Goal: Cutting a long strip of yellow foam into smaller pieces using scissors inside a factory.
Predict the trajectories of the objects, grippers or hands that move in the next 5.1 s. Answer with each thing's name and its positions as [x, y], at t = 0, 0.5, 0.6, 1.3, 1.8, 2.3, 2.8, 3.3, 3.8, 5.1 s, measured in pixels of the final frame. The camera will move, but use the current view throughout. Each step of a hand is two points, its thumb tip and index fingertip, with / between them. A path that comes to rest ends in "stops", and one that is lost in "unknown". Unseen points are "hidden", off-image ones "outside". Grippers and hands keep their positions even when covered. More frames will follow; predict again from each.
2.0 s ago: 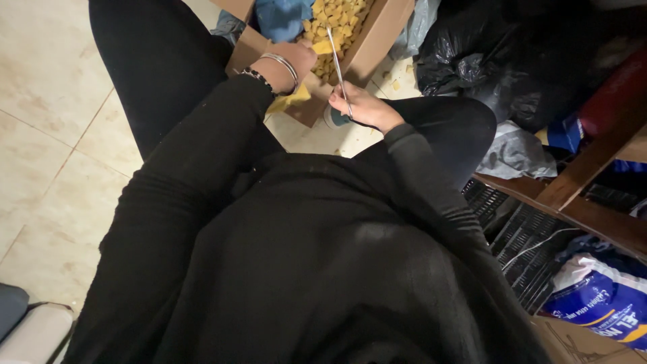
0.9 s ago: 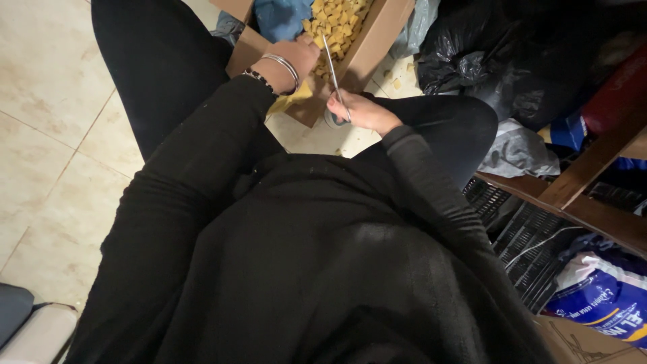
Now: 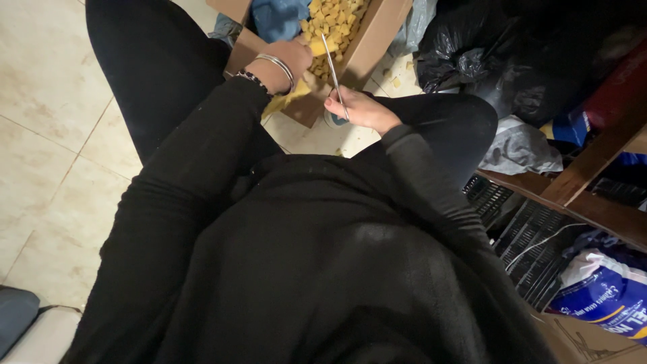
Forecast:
metal scissors: [335, 79] [337, 78] [332, 82] [337, 83] [334, 81] [339, 69] [334, 76] [366, 53] [388, 47] [402, 104]
yellow foam sheet: [285, 99] [285, 99] [287, 99] [292, 97] [294, 96] [296, 92] [300, 96] [313, 73] [329, 65] [339, 83]
left hand: [291, 77]/[295, 62] [288, 68]/[295, 57] [290, 87]/[306, 70] [285, 84]/[307, 69] [294, 86]/[314, 69] [303, 74]/[314, 63] [300, 86]/[318, 66] [313, 60]/[336, 28] [325, 64]/[309, 43] [335, 66]/[324, 52]
right hand: [326, 103]/[335, 108] [327, 104]/[335, 106] [323, 108]/[336, 108] [328, 109]/[339, 110] [329, 109]/[336, 112] [333, 96]/[339, 104] [327, 102]/[335, 110] [342, 82]/[350, 52] [362, 74]/[370, 67] [407, 150]/[428, 113]

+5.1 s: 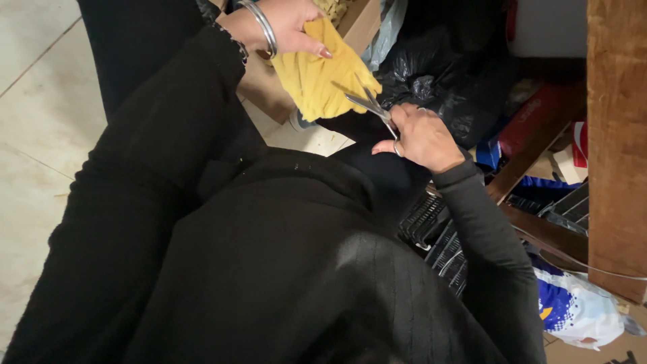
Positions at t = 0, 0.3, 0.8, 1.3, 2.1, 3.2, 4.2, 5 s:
metal scissors: [377, 109] [389, 115] [382, 101] [376, 98] [375, 92] [378, 84] [359, 90] [373, 58]
yellow foam sheet: [321, 73] [323, 72] [331, 84] [338, 106] [347, 111] [322, 113] [301, 112] [263, 84]
yellow foam strip: hidden hidden hidden [370, 74] [369, 27] [354, 9] [351, 7] [339, 20]
left hand: [322, 54]/[313, 37] [318, 51]/[313, 37] [334, 64]/[318, 46] [347, 93]/[323, 66] [343, 92]/[387, 17] [356, 64]/[371, 35] [356, 3]/[373, 8] [297, 23]/[291, 28]
right hand: [373, 154]/[399, 124] [383, 158]/[409, 127] [369, 142]/[399, 116] [362, 142]/[394, 112] [365, 129]/[392, 105] [371, 128]/[392, 107] [349, 130]/[374, 127] [359, 84]/[359, 91]

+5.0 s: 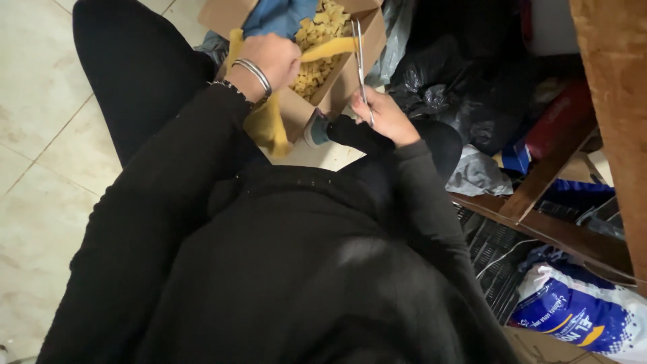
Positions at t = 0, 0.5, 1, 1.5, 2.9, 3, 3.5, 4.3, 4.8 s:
metal scissors: [361, 77] [334, 74] [328, 73] [324, 82] [312, 85] [310, 83] [311, 88] [314, 85] [312, 92]
yellow foam strip: [326, 50] [302, 49] [307, 57] [306, 62] [298, 63] [295, 61] hidden hidden hidden
left hand: [288, 58]/[284, 64] [273, 55]/[265, 60] [278, 61]/[271, 67] [280, 64]/[272, 67] [287, 64]/[276, 67] [282, 64]/[274, 64] [299, 64]/[288, 64] [301, 70]/[285, 70] [300, 67]/[289, 73]
right hand: [352, 103]/[353, 108] [327, 95]/[331, 104] [321, 95]/[325, 108] [316, 102]/[316, 111] [305, 111]/[309, 116] [304, 112]/[309, 118] [305, 112]/[306, 119] [306, 107]/[309, 118] [307, 114]/[305, 122]

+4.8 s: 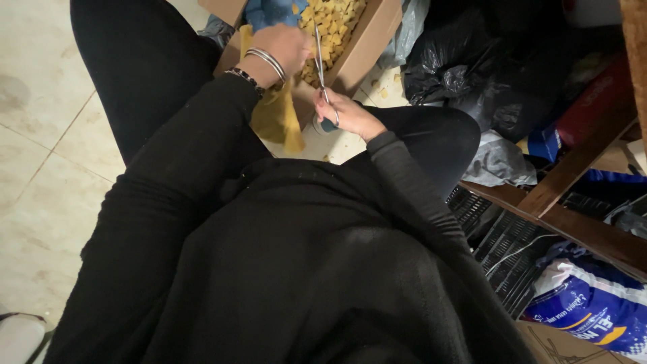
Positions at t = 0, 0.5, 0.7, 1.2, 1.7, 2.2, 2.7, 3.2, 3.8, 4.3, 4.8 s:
metal scissors: [321, 77] [330, 65] [332, 63] [396, 33] [381, 115] [373, 78] [365, 68] [365, 50] [377, 48] [387, 42] [374, 89]
yellow foam sheet: [277, 115] [279, 99] [298, 84] [337, 28] [329, 4] outside outside outside [340, 3] [343, 16] [331, 48]
left hand: [310, 50]/[299, 57] [307, 26]/[302, 19] [319, 4]/[315, 9] [327, 9]/outside [328, 17]/outside [332, 14]/outside [336, 31]/outside [333, 18]/outside [333, 47]/[332, 22] [334, 62]/[338, 29] [309, 85]/[334, 39]
right hand: [316, 101]/[316, 108] [319, 88]/[318, 92] [311, 101]/[312, 73] [356, 64]/[362, 65] [363, 140]/[381, 106] [347, 120]/[373, 101] [341, 111]/[362, 80] [333, 92]/[358, 93] [347, 86]/[370, 80] [349, 75]/[373, 72] [361, 126]/[361, 108]

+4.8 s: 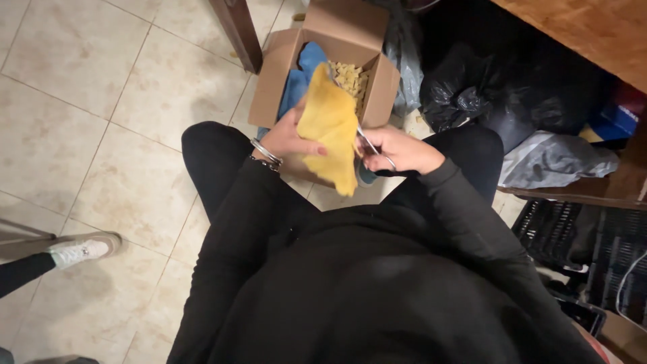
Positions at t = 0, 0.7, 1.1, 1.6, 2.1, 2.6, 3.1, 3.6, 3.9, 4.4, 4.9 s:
metal scissors: [366, 140] [400, 80] [370, 119] [375, 115] [363, 135] [358, 128] [358, 126] [352, 135] [345, 134] stops
yellow foam sheet: [329, 126] [316, 96] [336, 98] [347, 99] [303, 108] [296, 102] [282, 103] [265, 90] [273, 89] [278, 92] [290, 95]
yellow foam strip: hidden hidden [282, 65] [314, 110] [324, 106] [325, 116] [311, 106] [301, 99] [305, 104] [307, 108] [313, 114]
left hand: [323, 157]/[328, 120] [318, 123]/[309, 98] [306, 105]/[299, 75] [330, 135]/[326, 126] [313, 121]/[307, 120] [317, 147]/[299, 133] [294, 110]/[282, 115] [276, 106]/[274, 98] [285, 106]/[282, 99] [288, 109]/[287, 103] [299, 116]/[299, 110]
right hand: [365, 170]/[366, 157] [378, 136]/[376, 115] [351, 137]/[371, 140] [359, 137]/[364, 134] [356, 161]/[366, 157] [351, 153]/[359, 155] [351, 145]/[357, 154] [347, 148]/[346, 163] [341, 151]/[344, 163] [338, 148]/[346, 159] [339, 148]/[340, 161]

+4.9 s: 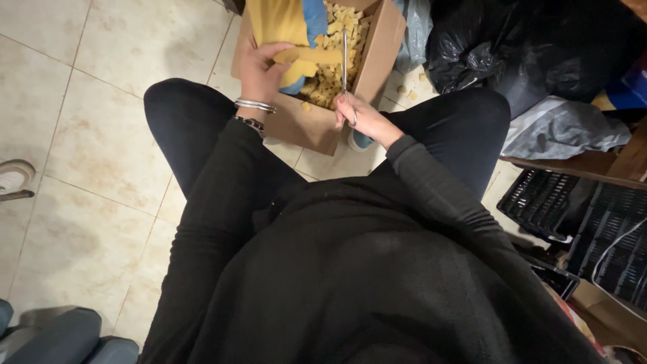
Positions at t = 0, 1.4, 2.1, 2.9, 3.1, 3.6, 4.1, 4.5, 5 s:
metal scissors: [345, 79] [340, 83] [339, 83] [336, 84] [331, 100] [335, 92] [333, 86] stops
yellow foam sheet: [281, 30] [293, 37] [299, 40] [299, 45] [299, 56] [297, 46] [297, 47] [303, 43] [297, 45]
yellow foam strip: [307, 56] [311, 60] [312, 62] [308, 54] [309, 71] [307, 59] stops
left hand: [291, 58]/[292, 49] [303, 66]/[302, 56] [308, 69]/[307, 58] [308, 59]/[299, 68] [317, 80]/[309, 78] [309, 61]/[297, 81] [310, 63]/[300, 79] [315, 59]/[315, 62] [305, 60]/[300, 68]
right hand: [336, 97]/[337, 112] [332, 99]/[331, 117] [331, 101]/[335, 119] [330, 103]/[335, 123] [325, 124]/[327, 132] [328, 113]/[329, 124] [328, 113]/[330, 120] [323, 115]/[328, 118] [325, 116]/[335, 124]

